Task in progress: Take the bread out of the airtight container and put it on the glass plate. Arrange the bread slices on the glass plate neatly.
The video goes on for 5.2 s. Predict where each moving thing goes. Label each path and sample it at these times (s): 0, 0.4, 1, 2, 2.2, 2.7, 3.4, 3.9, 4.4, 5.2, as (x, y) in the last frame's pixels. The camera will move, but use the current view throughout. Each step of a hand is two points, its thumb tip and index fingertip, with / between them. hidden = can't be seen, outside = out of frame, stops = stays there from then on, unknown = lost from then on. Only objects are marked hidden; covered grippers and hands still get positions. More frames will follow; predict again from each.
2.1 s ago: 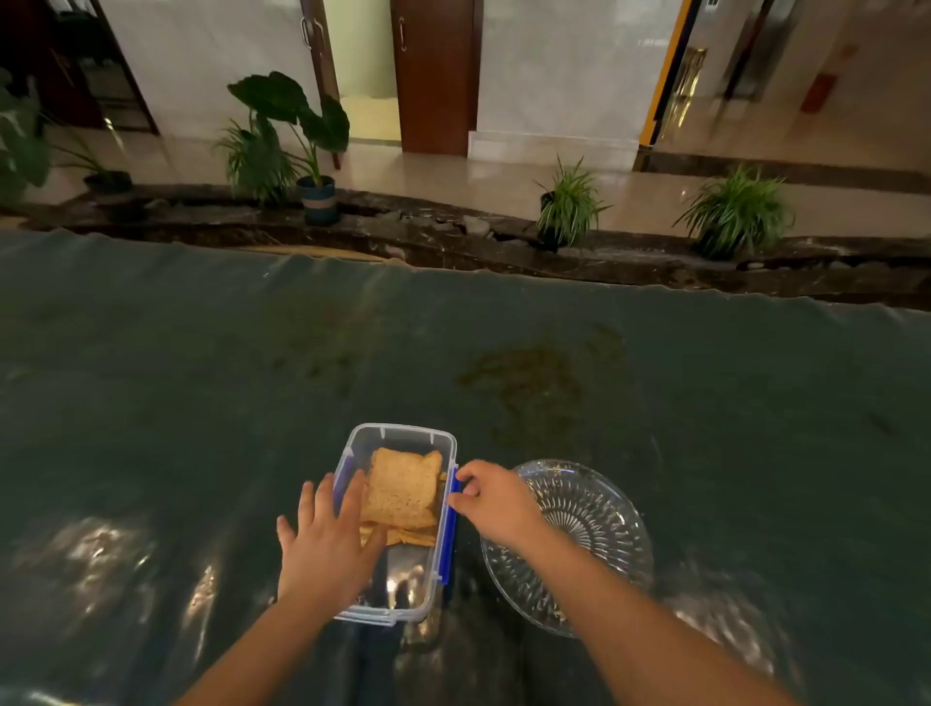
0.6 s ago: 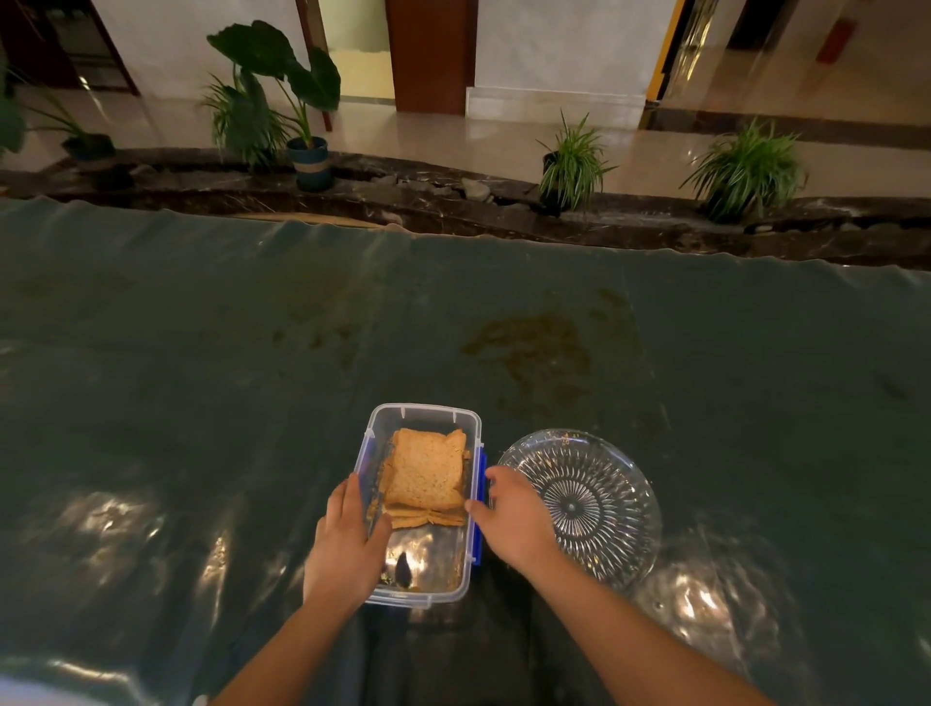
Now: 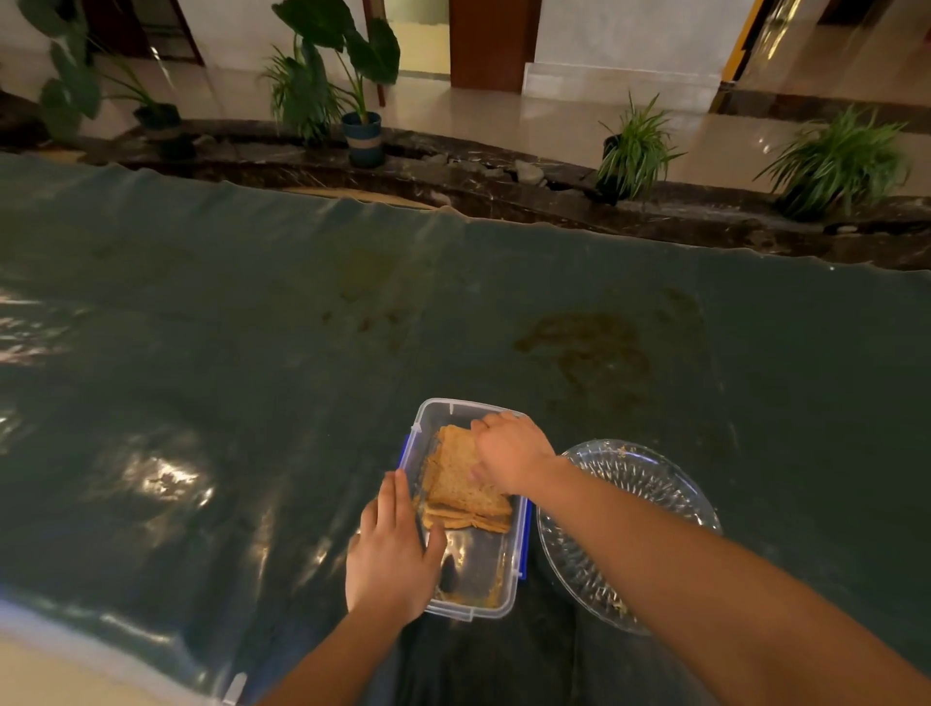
bread slice: (468, 473) (466, 475) (466, 486) (631, 543) (627, 546) (626, 562) stops
bread slice: hidden hidden hidden (474, 486) (474, 486) (474, 486) (468, 492) (463, 501) (529, 471) (650, 510)
left hand: (439, 520)/(397, 469) (439, 520)/(397, 469) (439, 518)/(397, 471) (438, 516)/(396, 471) (437, 517)/(396, 472) (437, 516)/(396, 470) (435, 521)/(395, 472) (434, 520)/(396, 471) (435, 519)/(395, 471) (491, 514)/(468, 457)
right hand: (469, 470)/(477, 428) (460, 485)/(478, 434) (458, 481)/(476, 439) (627, 537)/(640, 508) (625, 538)/(632, 510) (504, 461)/(498, 439) (467, 504)/(472, 455) (452, 505)/(461, 469) (531, 458)/(548, 441) (664, 506)/(678, 502)

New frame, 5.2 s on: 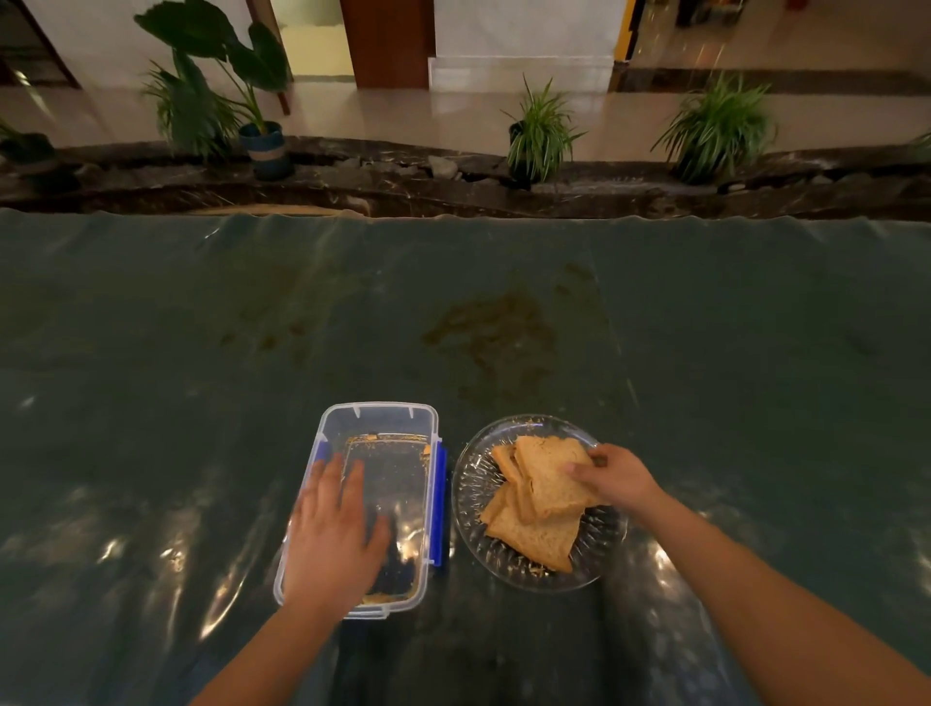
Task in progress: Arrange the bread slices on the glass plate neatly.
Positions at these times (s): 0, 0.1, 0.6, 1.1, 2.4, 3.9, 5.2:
clear plastic container with blue clips: (367, 507) (363, 505) (362, 506) (327, 472) stops
bread slice: (557, 475) (559, 476) (557, 476) (546, 471) (543, 439) (557, 480) (580, 502)
bread slice: (512, 476) (512, 476) (511, 472) (501, 472) (508, 448) (518, 486) (518, 498)
left hand: (394, 509)/(366, 457) (446, 506)/(430, 452) (501, 534)/(506, 523) (454, 530)/(456, 515) (517, 466)/(515, 454) (505, 487)/(505, 484) (510, 448)/(502, 442)
right hand: (567, 468)/(583, 462) (575, 468)/(593, 461) (575, 477)/(590, 470) (565, 470)/(580, 461) (555, 446)/(570, 428) (578, 482)/(585, 476) (576, 443)/(573, 450)

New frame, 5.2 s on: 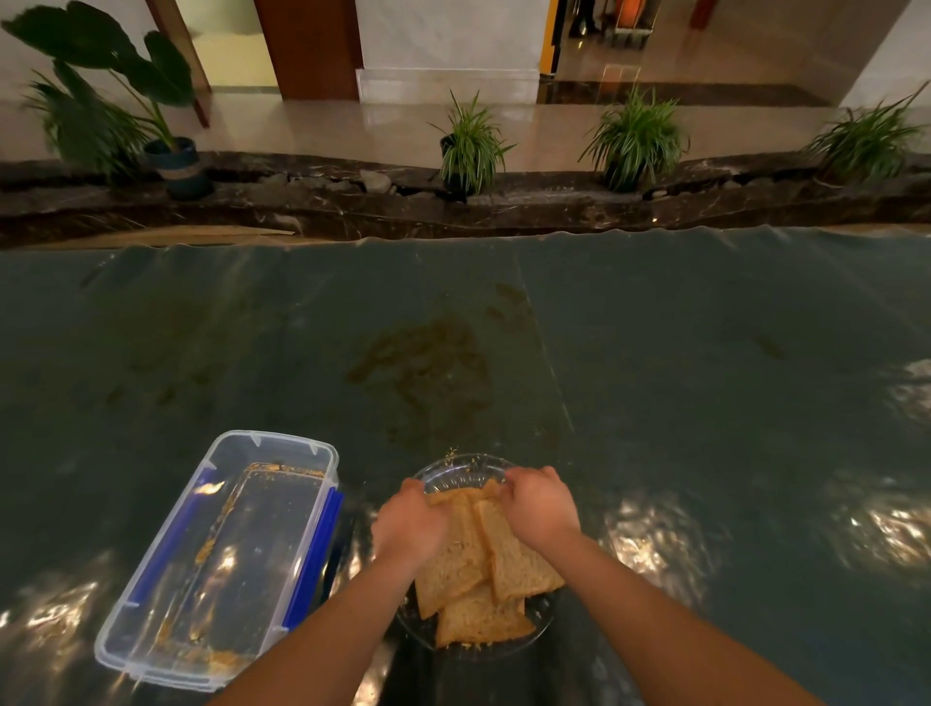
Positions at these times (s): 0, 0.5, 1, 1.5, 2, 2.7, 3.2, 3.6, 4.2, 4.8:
bread slice: (518, 550) (520, 552) (525, 558) (520, 540) (510, 534) (505, 540) (515, 538) (513, 539) (502, 538) (510, 536)
bread slice: (451, 556) (451, 550) (449, 557) (454, 541) (460, 532) (448, 535) (437, 537) (445, 531) (457, 535) (444, 538)
left hand: (440, 500)/(432, 492) (450, 502)/(450, 483) (440, 503)/(445, 501) (445, 499)/(451, 483) (480, 588)/(457, 486) (453, 587)/(450, 498) (412, 527)/(391, 486) (467, 549)/(444, 478) (480, 582)/(470, 484) (467, 590)/(448, 493)
right hand: (509, 486)/(508, 492) (504, 480)/(505, 483) (511, 496)/(509, 495) (501, 481)/(504, 480) (506, 593)/(508, 488) (512, 590)/(498, 488) (536, 528)/(545, 493) (530, 537)/(539, 497) (499, 590)/(490, 487) (517, 515)/(535, 486)

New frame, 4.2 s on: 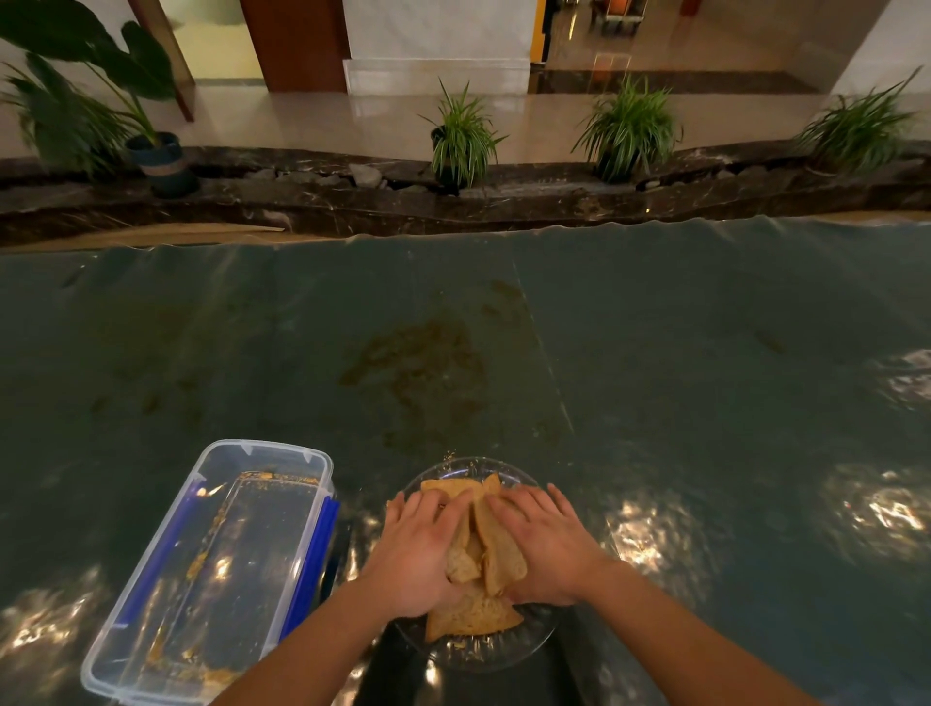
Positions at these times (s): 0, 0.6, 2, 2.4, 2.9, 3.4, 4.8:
bread slice: (455, 543) (443, 546) (433, 552) (434, 553) (439, 556) (438, 560) (436, 549)
left hand: (481, 591)/(468, 490) (467, 600)/(446, 499) (395, 547)/(378, 508) (402, 553)/(394, 517) (435, 513)/(445, 497) (436, 499)/(437, 475) (410, 543)/(400, 506)
right hand: (500, 598)/(489, 492) (517, 520)/(534, 489) (538, 526)/(535, 497) (540, 543)/(536, 518) (519, 493)/(505, 481) (514, 495)/(500, 469) (547, 549)/(542, 535)

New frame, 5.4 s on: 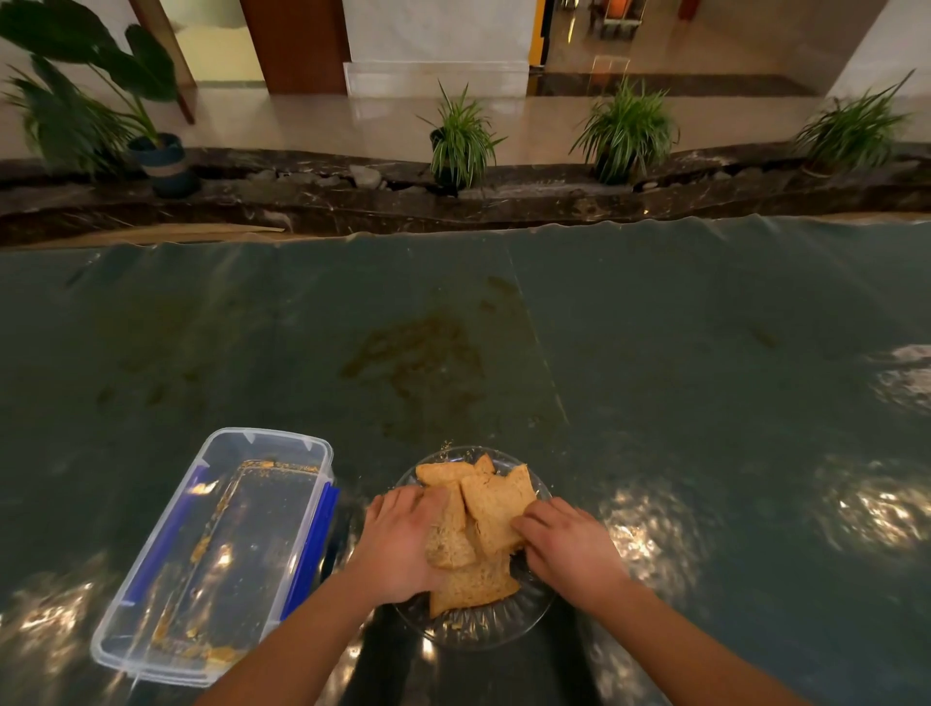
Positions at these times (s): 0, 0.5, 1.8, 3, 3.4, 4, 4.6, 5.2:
bread slice: (500, 508) (503, 522) (509, 522) (509, 522) (508, 522) (512, 531) stops
bread slice: (442, 528) (439, 536) (429, 543) stops
left hand: (458, 577)/(444, 488) (452, 585)/(447, 498) (434, 465)/(437, 466) (434, 471)/(436, 449) (392, 517)/(395, 503) (430, 569)/(410, 503) (437, 586)/(414, 502) (385, 546)/(384, 506)
right hand: (531, 552)/(517, 532) (527, 575)/(519, 550) (509, 627)/(522, 623) (514, 609)/(526, 602) (533, 558)/(537, 533) (533, 577)/(535, 535) (538, 571)/(530, 536) (537, 569)/(536, 526)

